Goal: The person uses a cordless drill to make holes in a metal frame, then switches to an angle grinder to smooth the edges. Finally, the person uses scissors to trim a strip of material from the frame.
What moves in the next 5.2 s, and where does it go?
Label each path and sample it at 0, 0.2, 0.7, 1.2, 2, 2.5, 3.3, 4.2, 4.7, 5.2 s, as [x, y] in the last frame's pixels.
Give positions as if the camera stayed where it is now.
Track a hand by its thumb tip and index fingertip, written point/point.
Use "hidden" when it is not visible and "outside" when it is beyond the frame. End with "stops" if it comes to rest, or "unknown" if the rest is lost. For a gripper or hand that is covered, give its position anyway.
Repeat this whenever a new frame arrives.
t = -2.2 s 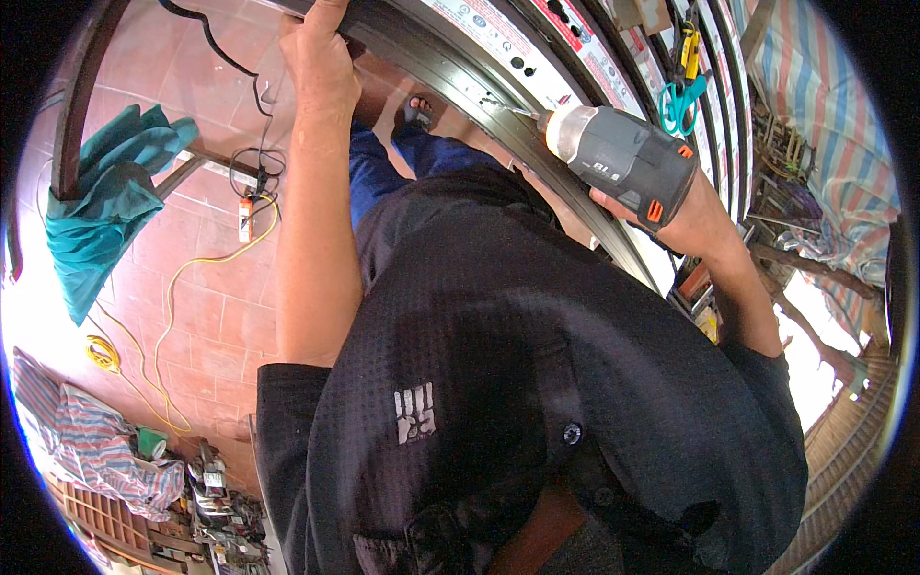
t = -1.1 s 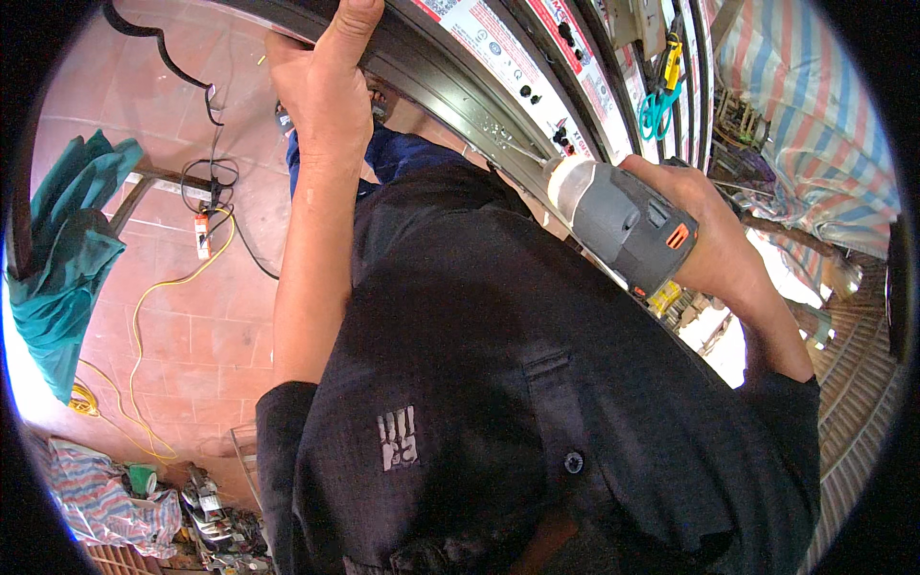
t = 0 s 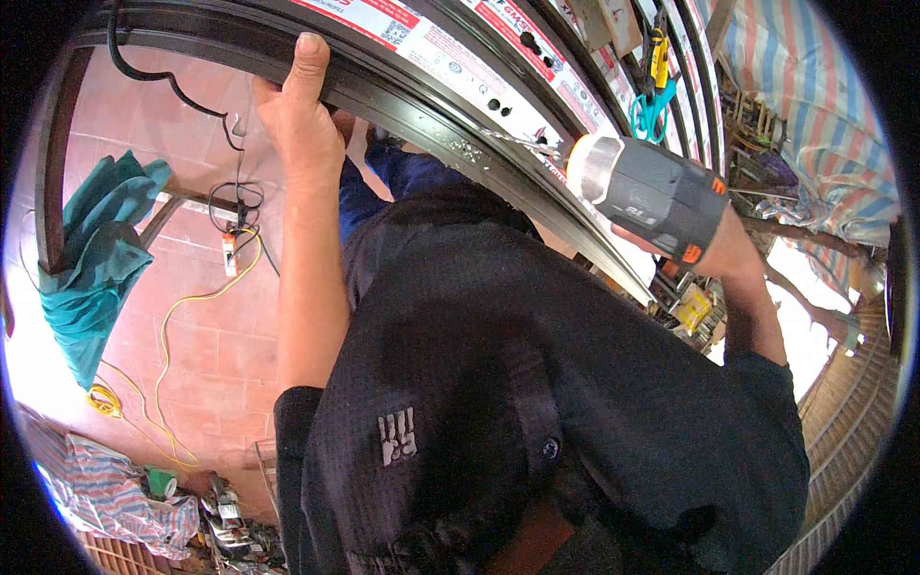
grey and orange cordless drill: [647, 193] [626, 198] [601, 207] [602, 208] [613, 210] [613, 205] [608, 205] [601, 209] stops
left hand: [300, 43]/[311, 29] [288, 46]/[304, 32] [284, 45]/[303, 35] [296, 38]/[309, 27] [303, 31]/[323, 22] [299, 30]/[317, 16] [300, 32]/[321, 14] [308, 27]/[315, 16] [312, 28]/[317, 11] [316, 30]/[329, 13]
right hand: [629, 236]/[621, 175] [605, 245]/[603, 196] [591, 255]/[583, 178] [588, 254]/[593, 206] [597, 254]/[596, 202] [592, 241]/[596, 207] [587, 242]/[592, 207] [589, 253]/[571, 172] [590, 249]/[572, 179] [588, 247]/[570, 180]

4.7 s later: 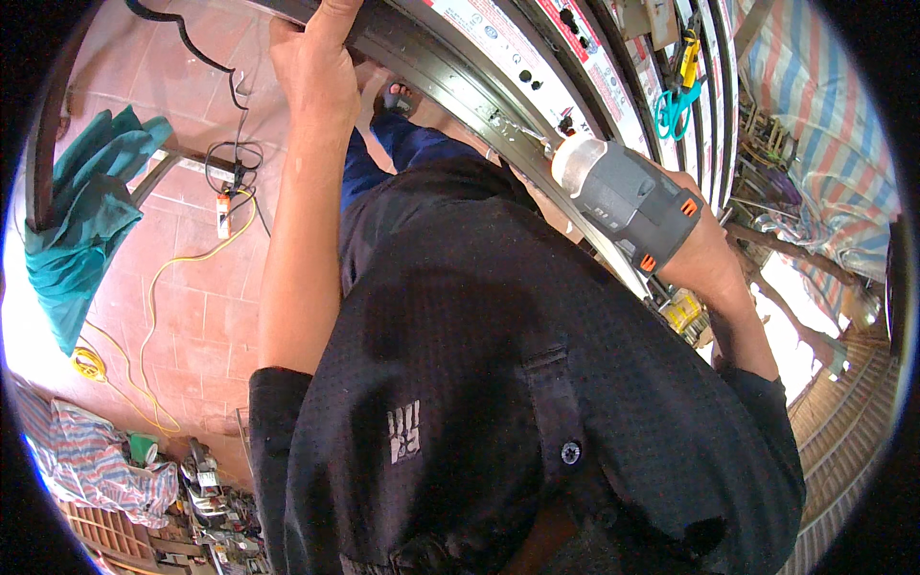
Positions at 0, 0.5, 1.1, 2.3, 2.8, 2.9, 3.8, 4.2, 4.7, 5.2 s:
grey and orange cordless drill: [628, 198] [626, 201] [624, 205] [627, 212] [633, 203] [633, 211] [592, 240] [587, 233] [595, 214] [564, 180]
right hand: [610, 236]/[599, 162] [609, 232]/[598, 162] [604, 237]/[600, 168] [605, 243]/[609, 173] [614, 236]/[612, 163] [612, 238]/[614, 173] [602, 244]/[605, 189] [623, 222]/[612, 182] [617, 173]/[612, 154] [593, 196]/[597, 154]

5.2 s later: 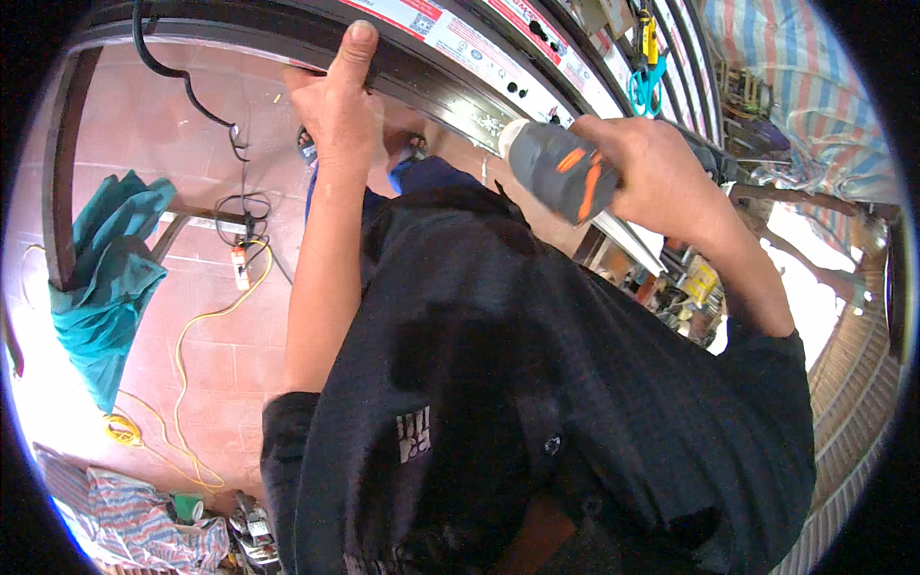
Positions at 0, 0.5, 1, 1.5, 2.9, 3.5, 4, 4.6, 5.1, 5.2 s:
grey and orange cordless drill: [563, 170] [728, 223] [651, 259] [634, 233] [649, 238] [625, 233] [667, 247] [647, 240] stops
left hand: [354, 24]/[331, 17] [314, 17]/[276, 43] [349, 7]/[277, 31] outside/[289, 14] [405, 9]/[348, 0] [451, 12]/outside [409, 17]/[304, 6] [381, 20]/[303, 19] [379, 19]/[326, 11] [388, 17]/[334, 6]
right hand: [590, 178]/[586, 142] [698, 233]/[696, 185] [631, 276]/[636, 257] [616, 260]/[621, 234] [640, 254]/[638, 222] [639, 244]/[633, 212] [662, 272]/[654, 223] [642, 258]/[634, 216] [643, 267]/[625, 212] [642, 267]/[625, 211]

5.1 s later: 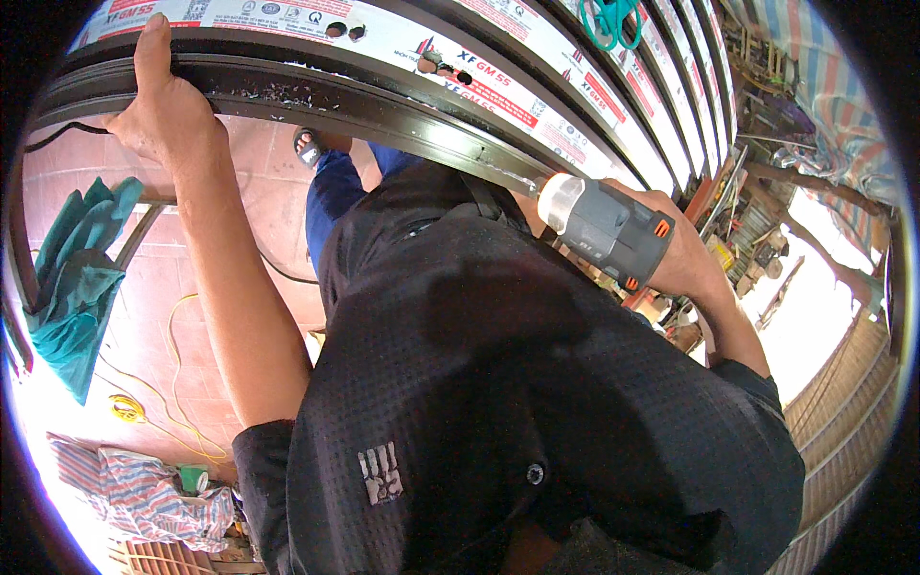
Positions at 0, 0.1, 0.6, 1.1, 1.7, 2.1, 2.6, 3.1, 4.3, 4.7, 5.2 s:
grey and orange cordless drill: [607, 229] [607, 226] [608, 223] [606, 235] [602, 234] [626, 228] [610, 224] stops
left hand: [164, 26]/[132, 39] [168, 22]/[135, 32] [167, 22]/[137, 33] [168, 23]/[144, 33] [174, 19]/[144, 31] [160, 19]/[138, 24] [171, 16]/[111, 45] [168, 18]/[116, 41] [162, 23]/[120, 47] stops
right hand: [596, 273]/[578, 188] [595, 272]/[578, 186] [601, 257]/[584, 187] [606, 245]/[602, 213] [607, 230]/[597, 196] [619, 253]/[600, 188] [599, 258]/[583, 183] [596, 260]/[581, 186] [596, 276]/[578, 194] stops

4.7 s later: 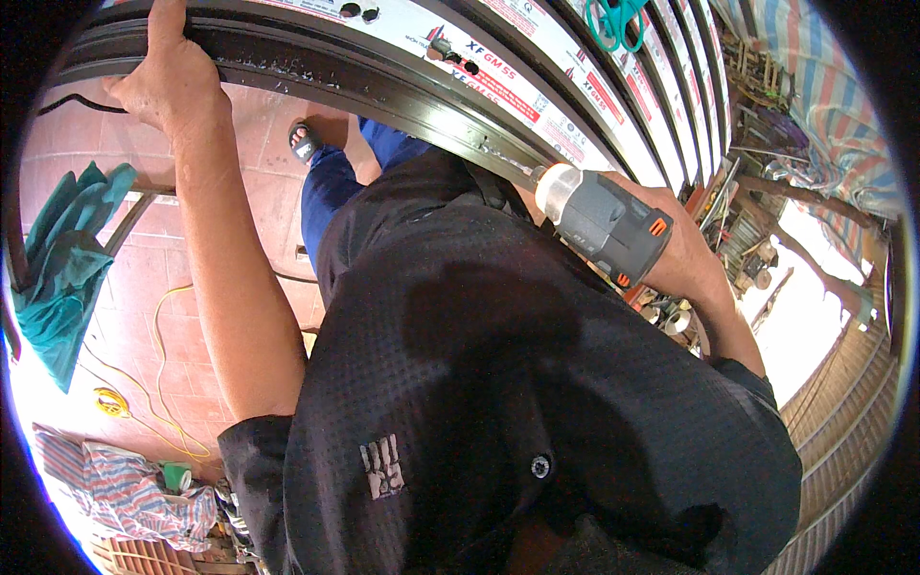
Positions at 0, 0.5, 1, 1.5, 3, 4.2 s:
grey and orange cordless drill: [605, 223] [606, 223] [602, 225] [595, 241] [588, 264] [557, 227]
left hand: outside/[141, 11] outside/[136, 15] outside/[142, 11] outside/[146, 8] outside/[109, 63] [183, 10]/outside
right hand: [593, 259]/[579, 181] [594, 261]/[581, 181] [589, 258]/[575, 182] [584, 250]/[583, 211] [576, 260]/[577, 224] [550, 237]/[550, 188]

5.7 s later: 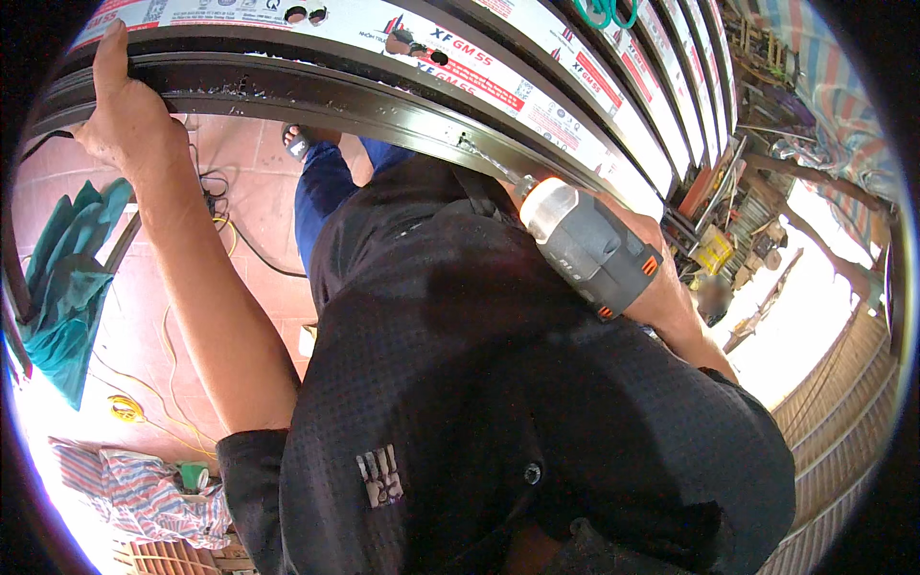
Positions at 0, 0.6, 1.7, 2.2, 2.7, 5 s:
grey and orange cordless drill: [591, 246] [589, 238] [604, 223] [621, 212] [618, 224] [602, 234]
right hand: [567, 267]/[563, 197] [566, 256]/[562, 191] [585, 261]/[582, 186] [600, 237]/[592, 180] [590, 238]/[595, 198] [577, 248]/[579, 194]

